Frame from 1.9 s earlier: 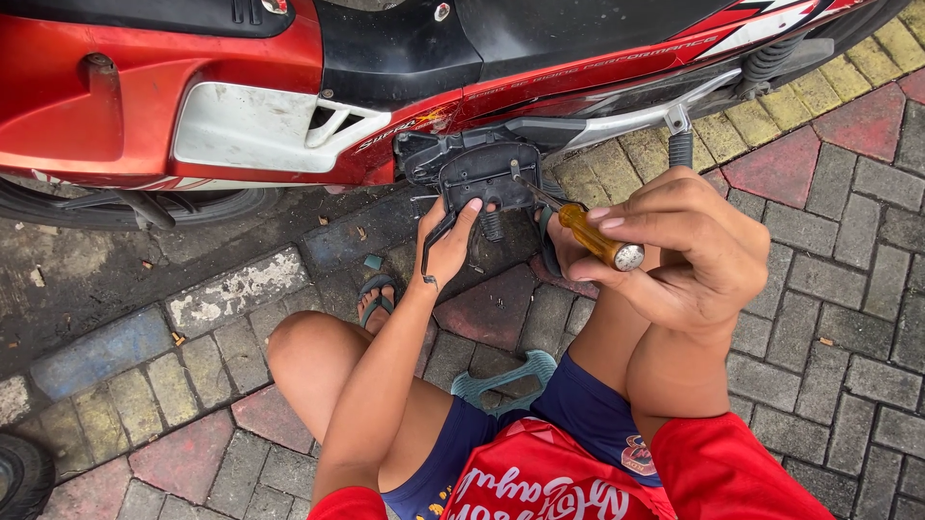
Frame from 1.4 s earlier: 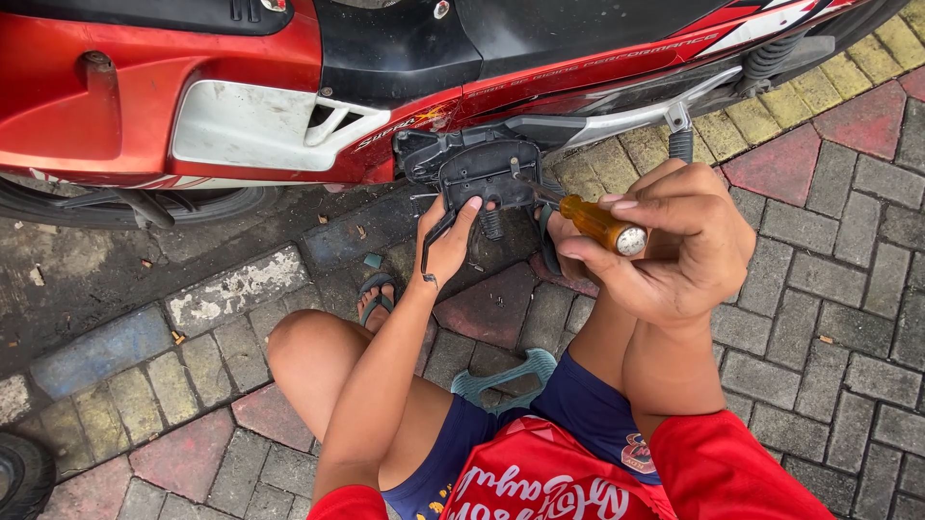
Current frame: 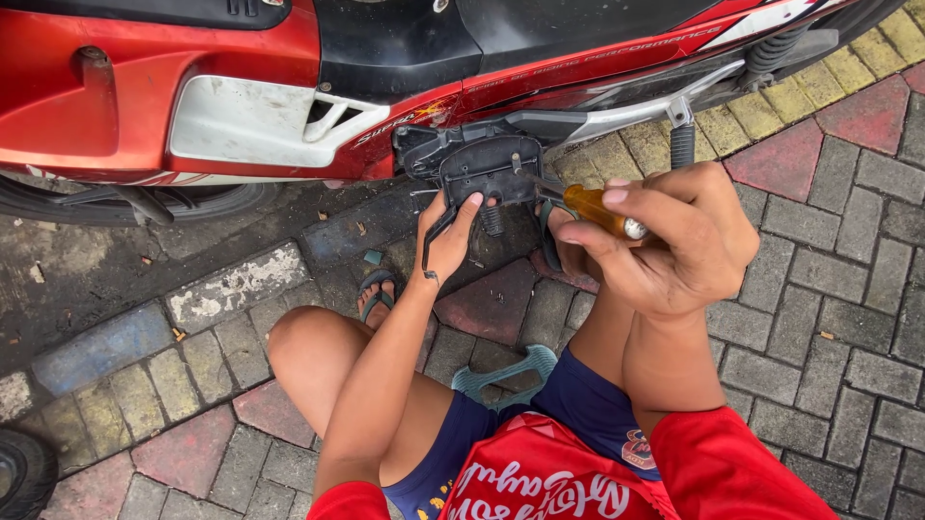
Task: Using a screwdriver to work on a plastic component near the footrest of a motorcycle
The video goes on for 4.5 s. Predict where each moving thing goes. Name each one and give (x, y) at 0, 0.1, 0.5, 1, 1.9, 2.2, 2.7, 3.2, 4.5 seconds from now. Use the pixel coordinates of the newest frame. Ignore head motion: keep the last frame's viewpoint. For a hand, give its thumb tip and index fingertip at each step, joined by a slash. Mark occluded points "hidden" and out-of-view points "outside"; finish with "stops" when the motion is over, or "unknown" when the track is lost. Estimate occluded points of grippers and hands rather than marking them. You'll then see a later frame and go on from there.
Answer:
amber-handled screwdriver: (584, 202) (589, 197) (570, 195) (574, 207) (545, 192) (541, 180) stops
right hand: (562, 227)/(619, 196) (567, 221)/(631, 183) (608, 222)/(591, 203) (568, 251)/(600, 220) (527, 199)/(545, 177) (525, 187)/(555, 178) (527, 184)/(549, 175) (530, 181)/(546, 171) (514, 181)/(536, 175)

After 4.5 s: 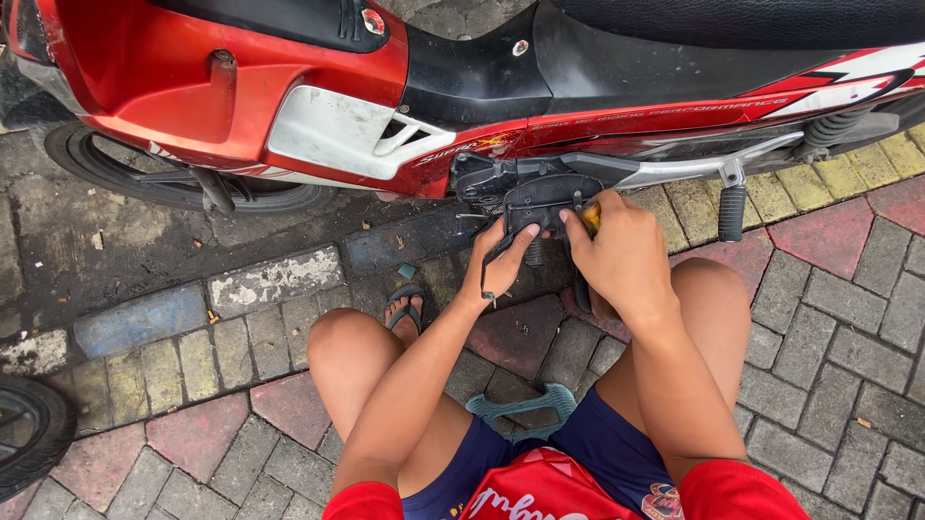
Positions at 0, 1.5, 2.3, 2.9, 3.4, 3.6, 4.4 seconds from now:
amber-handled screwdriver: (591, 217) (694, 247) (646, 229) (635, 218) (636, 212) stops
black plastic rack with bracket arms: (549, 204) (518, 185) (515, 179) (517, 162) stops
left hand: (540, 225)/(540, 210) (492, 193)/(491, 181) (493, 195)/(480, 192) (468, 191)/(462, 180) stops
right hand: (571, 216)/(592, 213) (768, 201)/(707, 211) (599, 233)/(608, 204) (609, 214)/(604, 203) (611, 209)/(606, 200) stops

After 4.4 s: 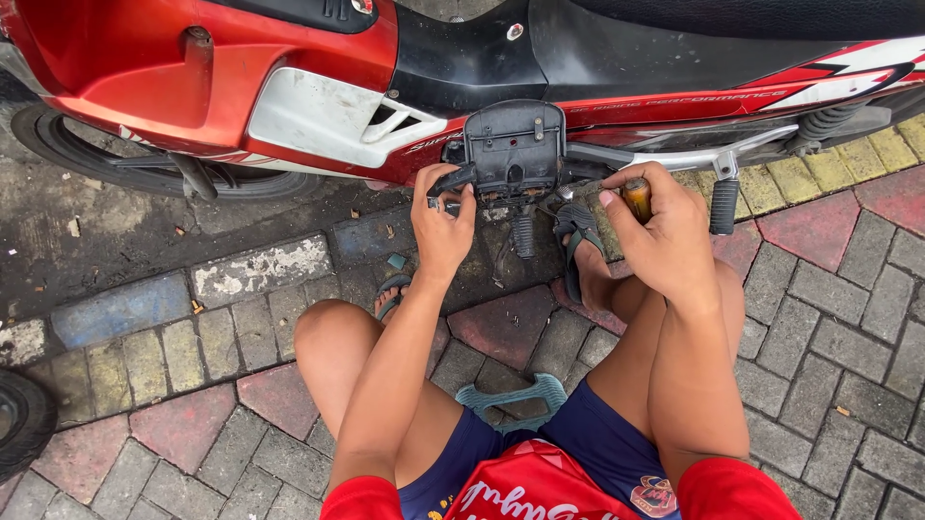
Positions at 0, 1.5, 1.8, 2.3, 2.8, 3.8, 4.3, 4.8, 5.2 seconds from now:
amber-handled screwdriver: (637, 202) (609, 170) (573, 208) (448, 239) (448, 233) (487, 253) (499, 253) (510, 263) (499, 264)
black plastic rack with bracket arms: (515, 147) (484, 120) stops
left hand: (465, 186)/(461, 170) (491, 190)/(458, 147) (552, 277)/(546, 220) (435, 251)/(445, 244) (429, 254)/(441, 259) (457, 262)/(469, 258) (467, 258)/(480, 252) (478, 264)/(492, 256) (468, 266)/(481, 256)
right hand: (612, 198)/(607, 187) (585, 168)/(586, 128) (552, 189)/(548, 180) (525, 302)/(527, 272) (523, 312)/(530, 308) (518, 322)/(520, 316) (512, 321)/(519, 323) (536, 319)/(536, 321) (530, 324)/(528, 325)

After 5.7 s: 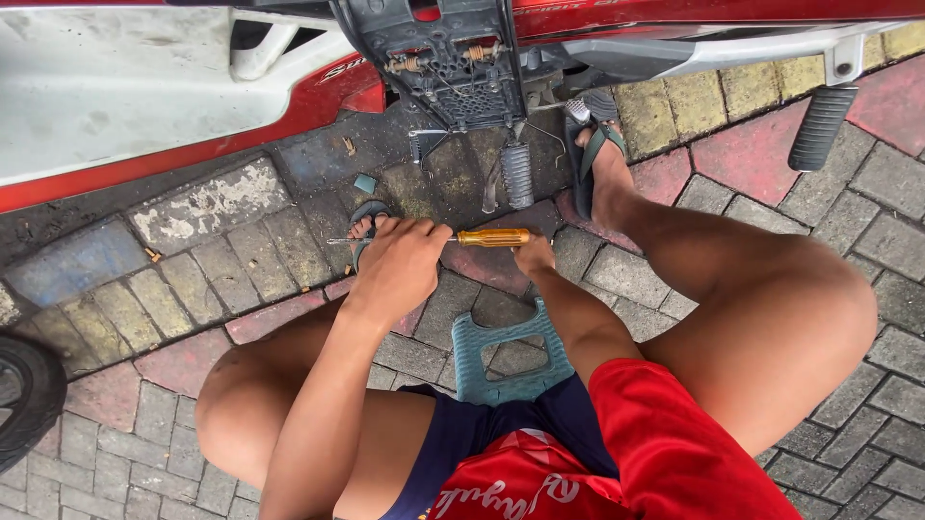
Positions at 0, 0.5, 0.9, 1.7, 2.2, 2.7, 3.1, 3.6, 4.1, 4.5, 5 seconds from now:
amber-handled screwdriver: (468, 238) (473, 240) (486, 245) (514, 234) (531, 219) (363, 171) (271, 202) (326, 177) (370, 165) (389, 167) (388, 162)
small metal clip nut: hidden hidden hidden hidden hidden hidden hidden (394, 200) (445, 184) (437, 175) (434, 170)
left hand: (425, 249)/(445, 234) (433, 251)/(452, 234) (446, 256)/(462, 237) (474, 241)/(493, 222) (479, 232)/(521, 222) (412, 181)/(421, 222) (313, 215)/(329, 204) (352, 181)/(314, 165) (411, 197)/(418, 176) (426, 196)/(432, 190) (425, 191)/(428, 185)
right hand: (516, 245)/(525, 237) (517, 239)/(522, 236) (527, 223)/(527, 231) (513, 256)/(530, 249) (477, 247)/(486, 244) (463, 275)/(467, 262) (443, 181)/(440, 170) (408, 186)/(398, 176) (459, 166)/(450, 154) (515, 142)/(501, 109) (510, 150)/(492, 141)

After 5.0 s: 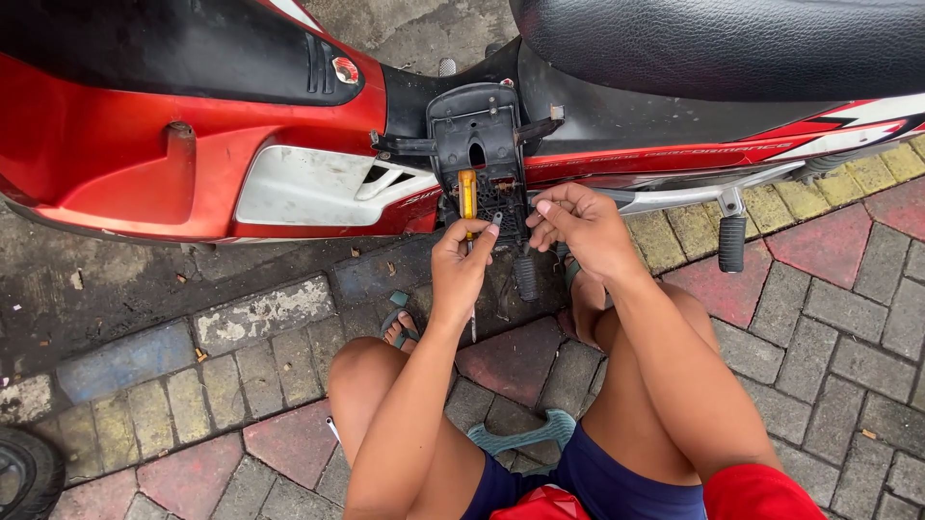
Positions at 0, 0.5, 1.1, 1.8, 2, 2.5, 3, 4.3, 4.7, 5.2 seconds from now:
amber-handled screwdriver: (470, 212) (474, 211) (480, 211) (485, 212) (486, 212) (493, 211) (489, 211) (456, 211) (469, 213) (476, 214)
small metal clip nut: (497, 218) (502, 218) (511, 223) (511, 229) (512, 229) (526, 232) (520, 232) (493, 226) stops
left hand: (490, 231)/(492, 229) (494, 230)/(496, 230) (501, 231)/(502, 229) (503, 232)/(505, 229) (503, 233)/(506, 231) (518, 234)/(520, 226) (512, 236)/(514, 224) (490, 228)/(484, 227) (498, 234)/(493, 230) (501, 235)/(502, 229)
right hand: (544, 206)/(532, 203) (537, 207)/(524, 200) (525, 218)/(521, 214) (522, 219)/(520, 213) (524, 221)/(519, 210) (540, 224)/(530, 216) (539, 228)/(532, 214) (524, 231)/(519, 225) (514, 230)/(511, 225) (513, 234)/(512, 231)

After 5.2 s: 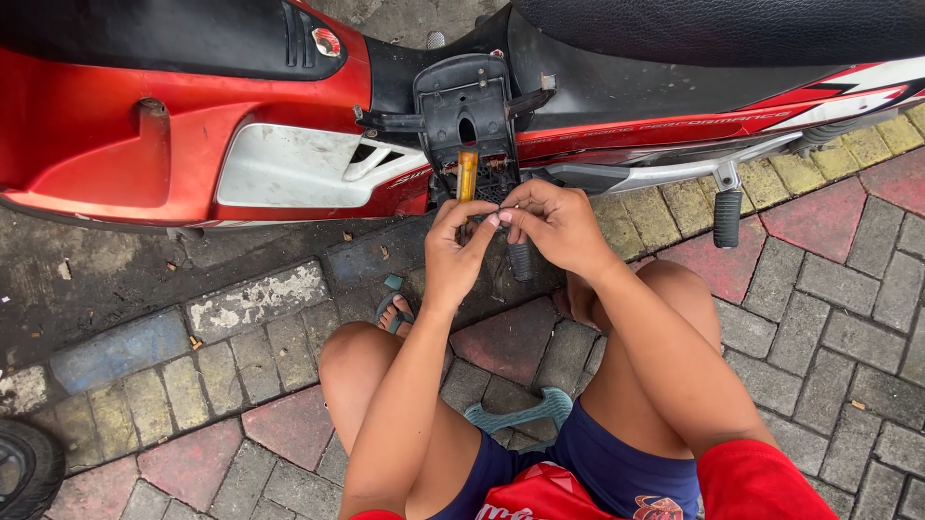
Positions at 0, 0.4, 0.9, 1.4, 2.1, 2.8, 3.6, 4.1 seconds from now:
amber-handled screwdriver: (465, 194) (473, 199) (443, 196) (447, 198) (452, 200) (472, 197) (595, 162) (548, 143)
black plastic rack with bracket arms: (467, 137) (467, 137) (467, 137) (467, 137) (467, 137) (467, 137) (467, 137) (476, 154)
left hand: (492, 215)/(493, 208) (501, 215)/(499, 214) (479, 206)/(479, 202) (485, 207)/(484, 203) (487, 208)/(487, 204) (500, 218)/(499, 210) (441, 197)/(439, 188) (434, 181)/(435, 178)
right hand: (504, 214)/(503, 210) (505, 211)/(502, 207) (507, 207)/(494, 195) (497, 217)/(494, 209) (498, 217)/(499, 205) (522, 188)/(521, 172) (619, 121)/(610, 122) (521, 151)/(540, 130)

